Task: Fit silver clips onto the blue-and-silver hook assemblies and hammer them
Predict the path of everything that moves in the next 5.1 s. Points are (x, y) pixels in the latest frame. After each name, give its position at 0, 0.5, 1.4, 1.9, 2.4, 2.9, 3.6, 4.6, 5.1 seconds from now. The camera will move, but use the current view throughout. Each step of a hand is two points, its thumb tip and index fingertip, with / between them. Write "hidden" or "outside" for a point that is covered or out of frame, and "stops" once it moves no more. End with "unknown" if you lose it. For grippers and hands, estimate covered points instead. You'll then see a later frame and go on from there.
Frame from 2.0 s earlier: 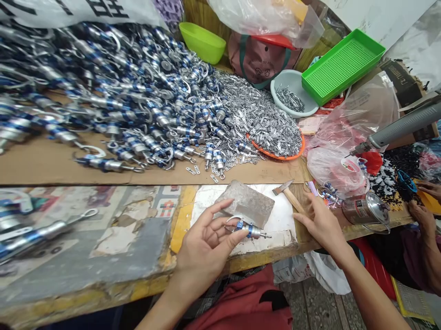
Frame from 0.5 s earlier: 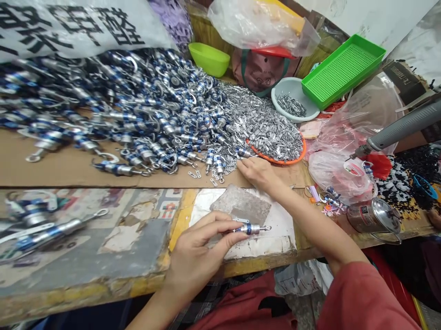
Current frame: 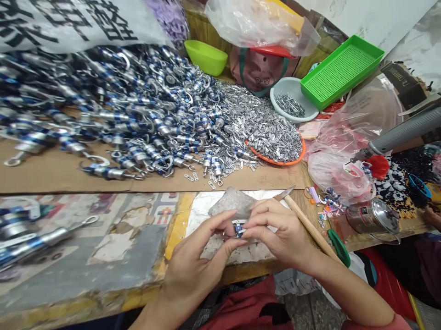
wooden-handled hammer: (310, 226) (310, 226) (310, 226) (310, 226) (310, 226) (310, 226) (310, 226) (291, 235) (303, 204)
blue-and-silver hook assembly: (239, 228) (242, 236) (245, 242) (244, 250) (237, 240) (242, 238) (240, 238) (243, 236) hidden
left hand: (235, 236)/(237, 212) (237, 240)/(256, 239) (237, 240)/(244, 242) (239, 241)/(245, 244) (242, 241)/(219, 201) stops
right hand: (246, 228)/(243, 232) (244, 245)/(243, 244) (257, 260)/(245, 255) (261, 249)/(245, 253) (252, 192)/(250, 194) (254, 178)/(249, 176) (232, 226)/(232, 231) (297, 248)/(274, 231) (302, 210)/(302, 196)

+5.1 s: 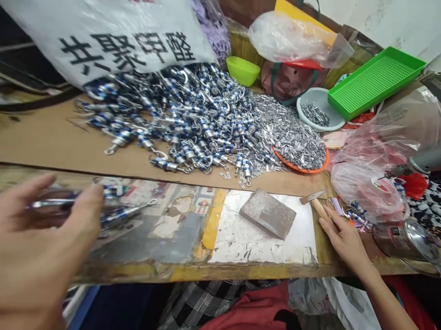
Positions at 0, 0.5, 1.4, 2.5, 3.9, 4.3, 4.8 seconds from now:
wooden-handled hammer: (322, 213) (326, 217) (337, 233) stops
blue-and-silver hook assembly: (167, 165) (184, 172) (268, 221) (273, 227) (271, 240) stops
right hand: (322, 219)/(322, 205) (285, 184)/(277, 180) (271, 222)/(271, 225) (280, 249)/(269, 243) (284, 172)/(274, 164) (285, 184)/(280, 183) (264, 226)/(255, 225)

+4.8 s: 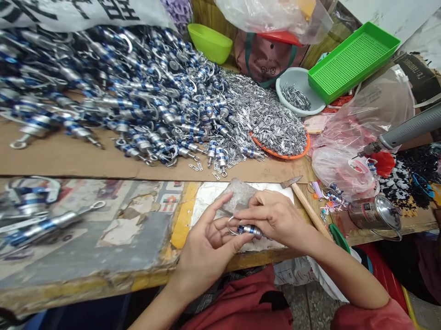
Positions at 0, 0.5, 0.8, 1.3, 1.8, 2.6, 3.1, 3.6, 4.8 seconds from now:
wooden-handled hammer: (314, 216) (304, 204) (302, 227) (310, 206) (315, 220) stops
left hand: (251, 231)/(229, 194) (252, 230)/(229, 195) (253, 231)/(230, 195) (252, 230)/(244, 209) (243, 237)/(243, 233) (245, 228)/(254, 214) (239, 226)/(245, 229) (245, 230)/(236, 204) (248, 227)/(231, 195)
right hand: (242, 218)/(232, 218) (303, 212)/(301, 198) (311, 241)/(291, 225) (311, 217)/(308, 198) (252, 164)/(245, 163) (251, 222)/(242, 226) (266, 234)/(251, 230) (276, 183)/(271, 189) (264, 229)/(246, 230)

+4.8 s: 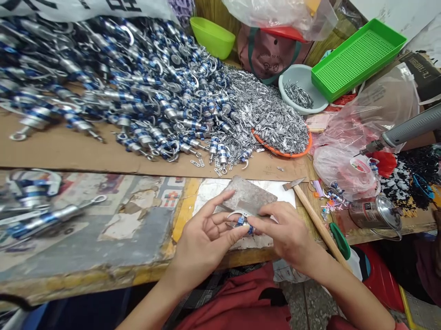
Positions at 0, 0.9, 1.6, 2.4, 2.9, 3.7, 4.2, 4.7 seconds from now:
wooden-handled hammer: (316, 218) (299, 224) (326, 221) stops
left hand: (250, 224)/(232, 191) (250, 223)/(229, 190) (242, 223)/(248, 222) (239, 225)/(246, 221) (239, 228)/(250, 231) (254, 229)/(234, 210) (251, 228)/(230, 212) (248, 232)/(229, 213)
right hand: (266, 227)/(247, 227) (300, 239)/(282, 219) (282, 171)/(274, 171) (252, 244)/(250, 228) (265, 239)/(251, 237) (258, 157)/(253, 159) (260, 214)/(255, 217) (249, 212)/(239, 212)

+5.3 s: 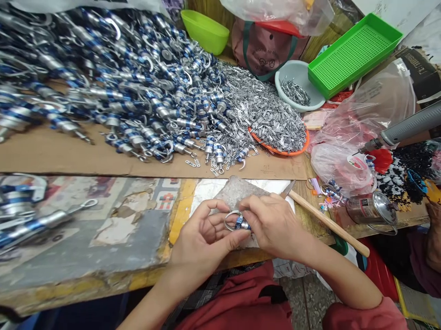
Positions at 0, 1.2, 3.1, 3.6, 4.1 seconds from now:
wooden-handled hammer: (324, 218) (283, 228) (298, 190) (296, 181) (296, 181)
blue-and-silver hook assembly: hidden hidden hidden (159, 160) (186, 170)
right hand: (244, 214)/(238, 212) (285, 240)/(271, 219) (298, 194)/(297, 183) (240, 167)/(233, 162) (245, 160)/(241, 163)

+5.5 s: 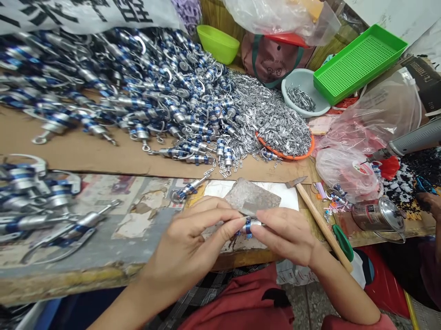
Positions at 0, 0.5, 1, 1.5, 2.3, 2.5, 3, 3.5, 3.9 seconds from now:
wooden-handled hammer: (318, 218) (318, 218) hidden hidden (308, 203) (305, 204) (296, 230) (309, 210) (318, 195)
left hand: (241, 221)/(246, 227) (246, 219)/(249, 217) (253, 223)/(237, 195) (252, 221)/(232, 193) (252, 222)/(233, 193) (252, 223)/(232, 194) (253, 222)/(231, 192) (247, 228)/(250, 223) (248, 225)/(252, 221)
right hand: (265, 240)/(252, 233) (260, 239)/(253, 232) (276, 167)/(273, 171) (271, 184)/(265, 185) (305, 206)/(306, 195) (304, 218)/(298, 198) (302, 235)/(285, 219) (274, 173)/(263, 170) (254, 155)/(247, 159)

